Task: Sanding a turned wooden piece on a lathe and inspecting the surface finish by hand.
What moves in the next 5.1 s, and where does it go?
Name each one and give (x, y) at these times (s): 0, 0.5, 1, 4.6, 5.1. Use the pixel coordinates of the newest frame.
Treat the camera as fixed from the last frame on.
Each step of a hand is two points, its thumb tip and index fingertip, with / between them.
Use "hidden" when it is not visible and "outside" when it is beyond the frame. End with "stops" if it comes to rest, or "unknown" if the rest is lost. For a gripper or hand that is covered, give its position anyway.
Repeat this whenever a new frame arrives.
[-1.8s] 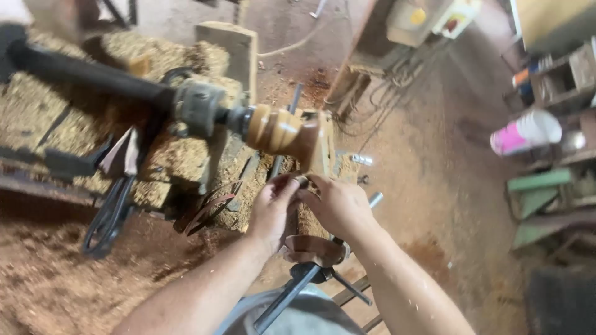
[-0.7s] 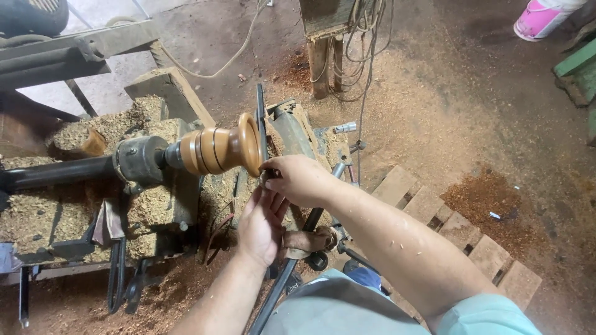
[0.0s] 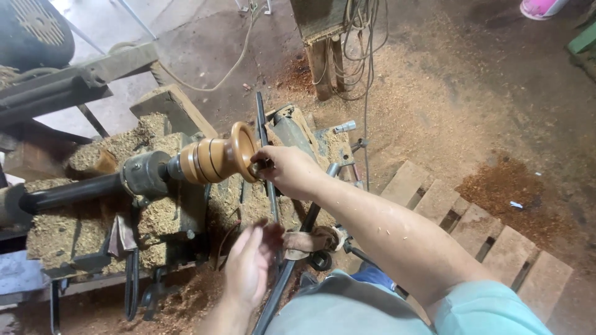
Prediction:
left hand: (256, 230)/(266, 218) (247, 275)/(253, 259) (278, 302)/(271, 280) (273, 315)/(273, 286) (273, 312)/(275, 283)
right hand: (262, 174)/(256, 168) (263, 172)/(252, 161) (264, 168)/(251, 161) (239, 180)/(238, 165) (250, 173)/(248, 174)

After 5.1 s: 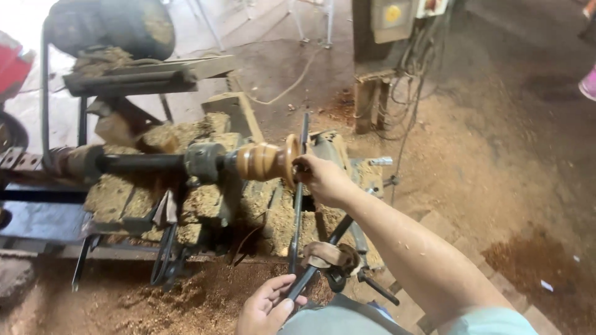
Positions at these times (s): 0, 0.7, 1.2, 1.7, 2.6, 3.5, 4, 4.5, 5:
small grey-brown polishing lump: (298, 169) (296, 169) (301, 164) (295, 163) (265, 151) (297, 162) (302, 168) stops
left hand: (290, 303)/(296, 279) (290, 302)/(294, 278) (290, 302)/(294, 277) (292, 302)/(298, 278) (275, 307)/(289, 278) (292, 309)/(304, 284) (297, 306)/(302, 280) stops
right hand: (298, 175)/(295, 175) (300, 166)/(293, 160) (302, 167)/(297, 161) (297, 176)/(299, 158) (259, 158)/(262, 151) (293, 167)/(294, 158) (302, 176)/(295, 171) (302, 177)/(297, 170) (304, 175)/(303, 165)

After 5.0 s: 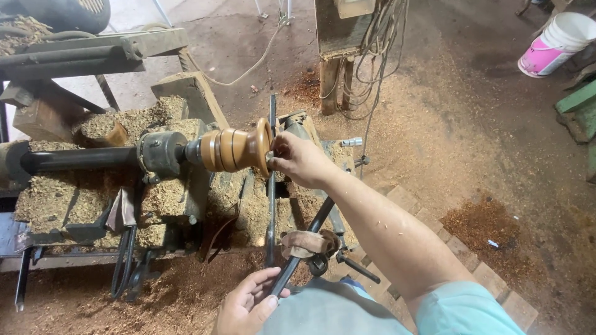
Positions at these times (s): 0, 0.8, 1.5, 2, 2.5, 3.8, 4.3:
small grey-brown polishing lump: (270, 158) (271, 158) (269, 160) (270, 158) (267, 156) (256, 219) (178, 316)
left hand: (274, 300)/(279, 271) (275, 299)/(277, 272) (274, 299)/(275, 272) (274, 299)/(277, 272) (275, 298)/(279, 271) (221, 318)/(249, 272) (183, 327)/(207, 291)
right hand: (272, 162)/(270, 151) (275, 170)/(271, 159) (273, 167)/(271, 156) (272, 162)/(269, 154) (266, 164)/(261, 155) (267, 229)/(258, 219) outside/(174, 317)

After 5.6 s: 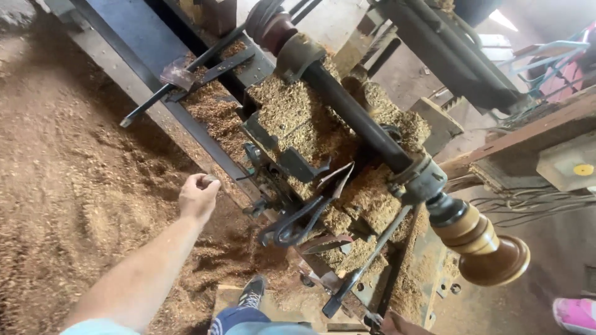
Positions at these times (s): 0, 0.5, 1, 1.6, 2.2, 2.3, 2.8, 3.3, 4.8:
small grey-brown polishing lump: (209, 180) (235, 137) hidden hidden hidden hidden hidden hidden hidden
brown ribbed cloth strip: (402, 325) (402, 325) (402, 325) (402, 325) (420, 328) (427, 331) outside (415, 267) (402, 269)
left hand: (221, 185)/(209, 179) (238, 141)/(230, 131) (232, 144)/(228, 136) (221, 240)/(218, 240) outside/(363, 323) outside outside (475, 290)/(457, 270) (427, 306)/(409, 294)

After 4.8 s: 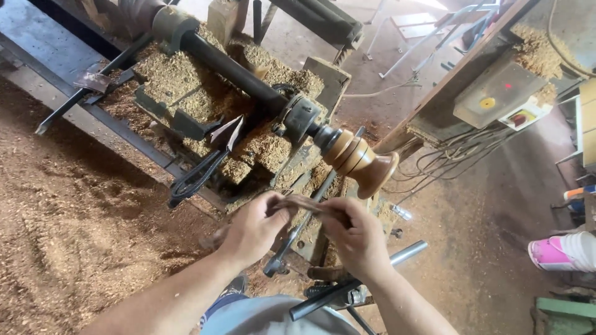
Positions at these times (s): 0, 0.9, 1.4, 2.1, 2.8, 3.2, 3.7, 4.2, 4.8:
brown ribbed cloth strip: (303, 203) (343, 149) (345, 151) (388, 174) (434, 207) (433, 219) (400, 183) (363, 155) (354, 156)
left hand: (291, 209)/(292, 212) (319, 181)/(329, 152) (323, 178)/(340, 158) (356, 198)/(363, 186) (402, 231)/(421, 210) (402, 237)/(417, 220) (384, 218)/(390, 195) (359, 186)/(366, 163) (348, 179)/(350, 169)
right hand: (324, 219)/(324, 212) (345, 128)/(356, 129) (350, 131)/(359, 133) (408, 155)/(414, 154) (472, 214)/(471, 214) (476, 229)/(484, 225) (443, 168)/(438, 174) (389, 143)/(398, 152) (370, 142)/(374, 152)

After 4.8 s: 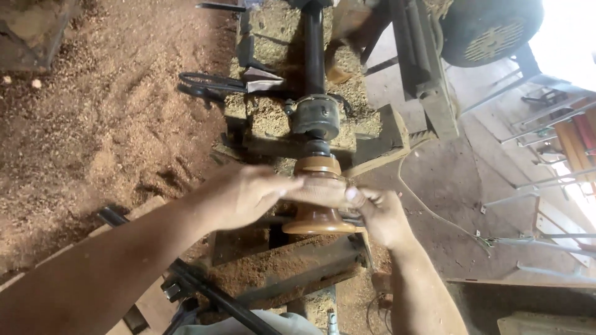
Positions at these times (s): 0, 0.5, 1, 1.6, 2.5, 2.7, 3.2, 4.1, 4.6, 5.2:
brown ribbed cloth strip: (320, 192) (314, 179) (313, 176) (313, 180) (313, 189) (308, 186) (317, 207) (324, 212) (318, 196) (315, 175)
left hand: (280, 188)/(296, 187) (274, 179)/(281, 176) (272, 176)/(275, 180) (270, 184)/(278, 181) (272, 193)/(276, 200) (266, 189)/(272, 194) (276, 202)/(284, 204) (289, 210)/(299, 207) (275, 189)/(288, 181) (274, 178)/(280, 179)
right hand: (341, 190)/(341, 210) (345, 183)/(357, 211) (346, 174)/(356, 207) (347, 176)/(356, 205) (344, 185)/(347, 205) (342, 179)/(344, 206) (346, 200)/(348, 226) (349, 214)/(357, 233) (341, 203)/(351, 231) (348, 184)/(355, 214)

